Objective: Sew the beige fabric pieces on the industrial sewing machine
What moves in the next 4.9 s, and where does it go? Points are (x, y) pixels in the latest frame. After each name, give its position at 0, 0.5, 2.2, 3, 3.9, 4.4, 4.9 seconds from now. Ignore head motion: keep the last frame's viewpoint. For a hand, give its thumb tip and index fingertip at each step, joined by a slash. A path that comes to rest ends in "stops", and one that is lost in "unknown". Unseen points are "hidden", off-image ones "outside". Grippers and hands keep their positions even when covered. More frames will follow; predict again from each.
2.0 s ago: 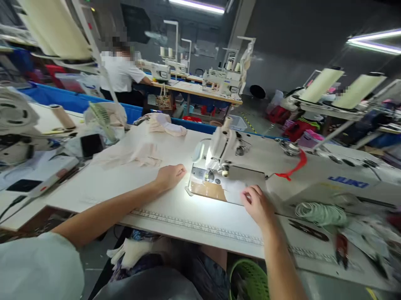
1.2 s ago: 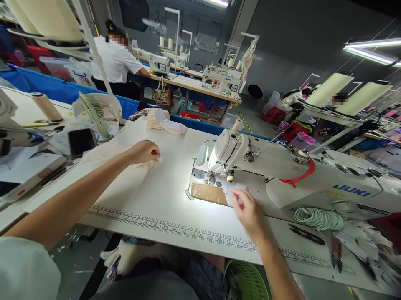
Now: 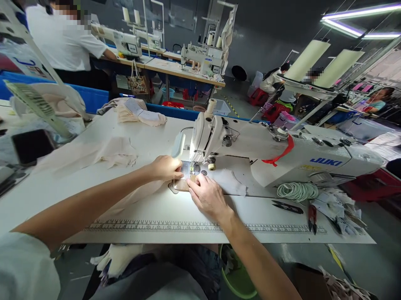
sheer beige fabric panel: (149, 187) (151, 188) (149, 192) (149, 196) (147, 193) (148, 192) (133, 211)
small white fabric piece: (190, 181) (191, 180) (193, 179) (200, 175) (200, 172) (199, 171) (181, 173)
left hand: (181, 175)/(176, 175) (184, 174)/(183, 177) (188, 173)/(186, 176) (187, 180)/(190, 179) (186, 181)/(189, 179) (185, 173)/(186, 173) (170, 177)/(164, 184)
right hand: (191, 187)/(188, 182) (191, 186)/(189, 184) (191, 186)/(189, 185) (206, 177)/(199, 173) (206, 167)/(205, 175) (207, 169)/(207, 177) (175, 183)/(184, 179)

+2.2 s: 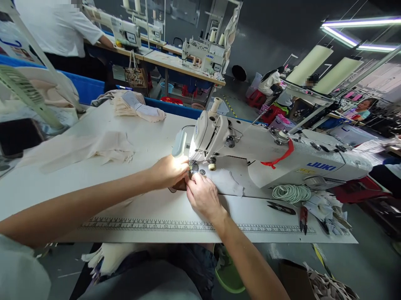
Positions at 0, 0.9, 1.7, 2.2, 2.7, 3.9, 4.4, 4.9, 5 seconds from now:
sheer beige fabric panel: (147, 191) (148, 195) (146, 191) (147, 191) (131, 215) (92, 207) stops
sheer beige fabric panel: (97, 147) (97, 147) (97, 147) (97, 147) (97, 147) (97, 147) (100, 149) (107, 173) (130, 187)
small white fabric piece: (191, 178) (198, 174) (198, 170) (197, 170) (179, 172) (182, 183) stops
left hand: (187, 172)/(184, 175) (185, 179)/(188, 177) (184, 179)/(187, 178) (183, 172)/(184, 172) (169, 175)/(162, 182) (133, 146)/(136, 148) (136, 152)/(138, 154) (121, 144)/(122, 147) (148, 174)/(145, 179)
right hand: (189, 185)/(187, 184) (204, 176)/(197, 172) (205, 166)/(203, 174) (206, 168)/(206, 176) (173, 181)/(182, 178) (202, 181)/(198, 180) (199, 184)/(193, 185) (199, 191)/(188, 188) (197, 192)/(185, 188)

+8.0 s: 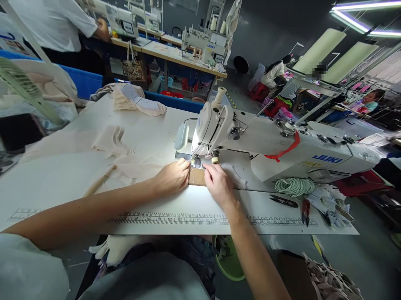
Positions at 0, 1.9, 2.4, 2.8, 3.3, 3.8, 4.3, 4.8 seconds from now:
sheer beige fabric panel: (128, 172) outside hidden hidden hidden hidden hidden hidden
sheer beige fabric panel: (157, 193) (146, 271) hidden hidden hidden hidden hidden hidden
small white fabric piece: (198, 166) (111, 268) hidden hidden hidden hidden hidden hidden
small white fabric piece: hidden hidden hidden (223, 175) (228, 170) (226, 172) (193, 175) (193, 175)
left hand: (188, 174)/(187, 174) (85, 266)/(70, 279) unknown
right hand: (208, 171)/(202, 167) (173, 248)/(171, 255) (178, 253)/(174, 250) (233, 173)/(231, 173) (237, 173)/(234, 174) (235, 173)/(233, 173) (233, 176)/(229, 174) (240, 174)/(235, 171)

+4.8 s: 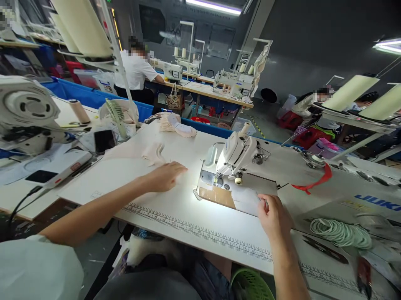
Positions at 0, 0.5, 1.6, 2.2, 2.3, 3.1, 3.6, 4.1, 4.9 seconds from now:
small white fabric piece: (214, 193) (214, 193) (214, 193) (210, 191) (210, 191) (211, 190) (210, 190) (213, 187) (221, 186)
sheer beige fabric panel: (141, 152) (141, 152) (142, 157) (162, 170) (166, 174) (178, 188) (178, 189) (178, 195) (178, 196)
left hand: (173, 176)/(186, 172) (157, 160)/(158, 162) (159, 161)/(154, 162) (188, 170)/(185, 171) (193, 175)/(191, 175) (207, 184)/(204, 186) (206, 184)/(204, 187) (209, 186)/(210, 189) (212, 190)/(209, 190)
right hand: (264, 200)/(258, 197) (258, 200)/(254, 197) (255, 200)/(249, 197) (213, 195)/(209, 190) (212, 195)/(209, 190) (217, 195)/(214, 194) (215, 195)/(211, 188) (211, 195)/(211, 194) (229, 188)/(225, 184)

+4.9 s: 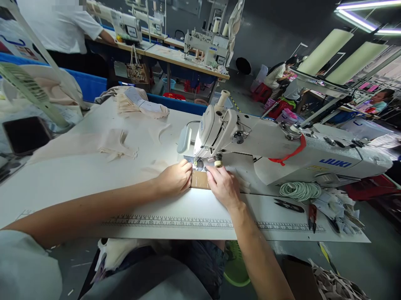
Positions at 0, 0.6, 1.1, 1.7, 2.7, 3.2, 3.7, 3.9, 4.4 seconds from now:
small white fabric piece: (202, 169) (204, 167) (203, 166) (187, 168) (188, 172) (180, 183) (179, 184) (181, 181) (191, 174)
sheer beige fabric panel: (154, 191) (155, 189) (155, 188) (146, 184) (132, 174) stops
sheer beige fabric panel: (105, 143) (105, 143) (105, 143) (105, 143) (105, 143) (107, 145) (143, 195) (144, 192) (167, 186)
left hand: (192, 177)/(189, 176) (192, 177)/(189, 177) (192, 174)/(188, 175) (174, 163)/(171, 169) (127, 161)/(130, 162) (101, 129)/(105, 130) (154, 185)/(149, 193) (164, 174)/(160, 180) (191, 171)/(188, 173)
right hand: (209, 172)/(205, 168) (210, 163)/(207, 170) (209, 162)/(208, 174) (196, 175)/(192, 176) (195, 173)/(192, 178) (185, 189)/(186, 193) (183, 197)/(181, 187) (185, 192)/(185, 181) (191, 183)/(191, 178)

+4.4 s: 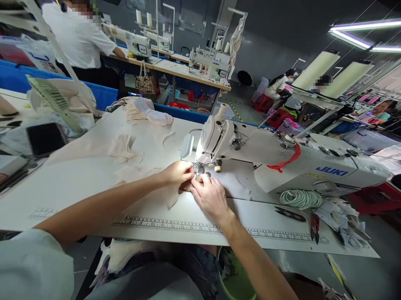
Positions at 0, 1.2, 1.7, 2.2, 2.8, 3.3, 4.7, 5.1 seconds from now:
small white fabric piece: (192, 179) (196, 179) (196, 178) (201, 174) (202, 175) (203, 173) (97, 297) hidden
sheer beige fabric panel: (138, 172) (138, 172) (138, 172) (138, 172) (138, 172) (138, 172) outside (111, 263)
sheer beige fabric panel: (169, 190) (169, 192) (166, 195) (165, 196) (166, 196) (166, 196) (149, 297) (157, 248)
right hand: (192, 187)/(193, 183) (197, 186)/(194, 182) (196, 187)/(193, 184) (206, 179)/(201, 175) (208, 179)/(201, 176) (211, 168)/(210, 176) (154, 284)/(153, 289) (173, 242)/(173, 248)

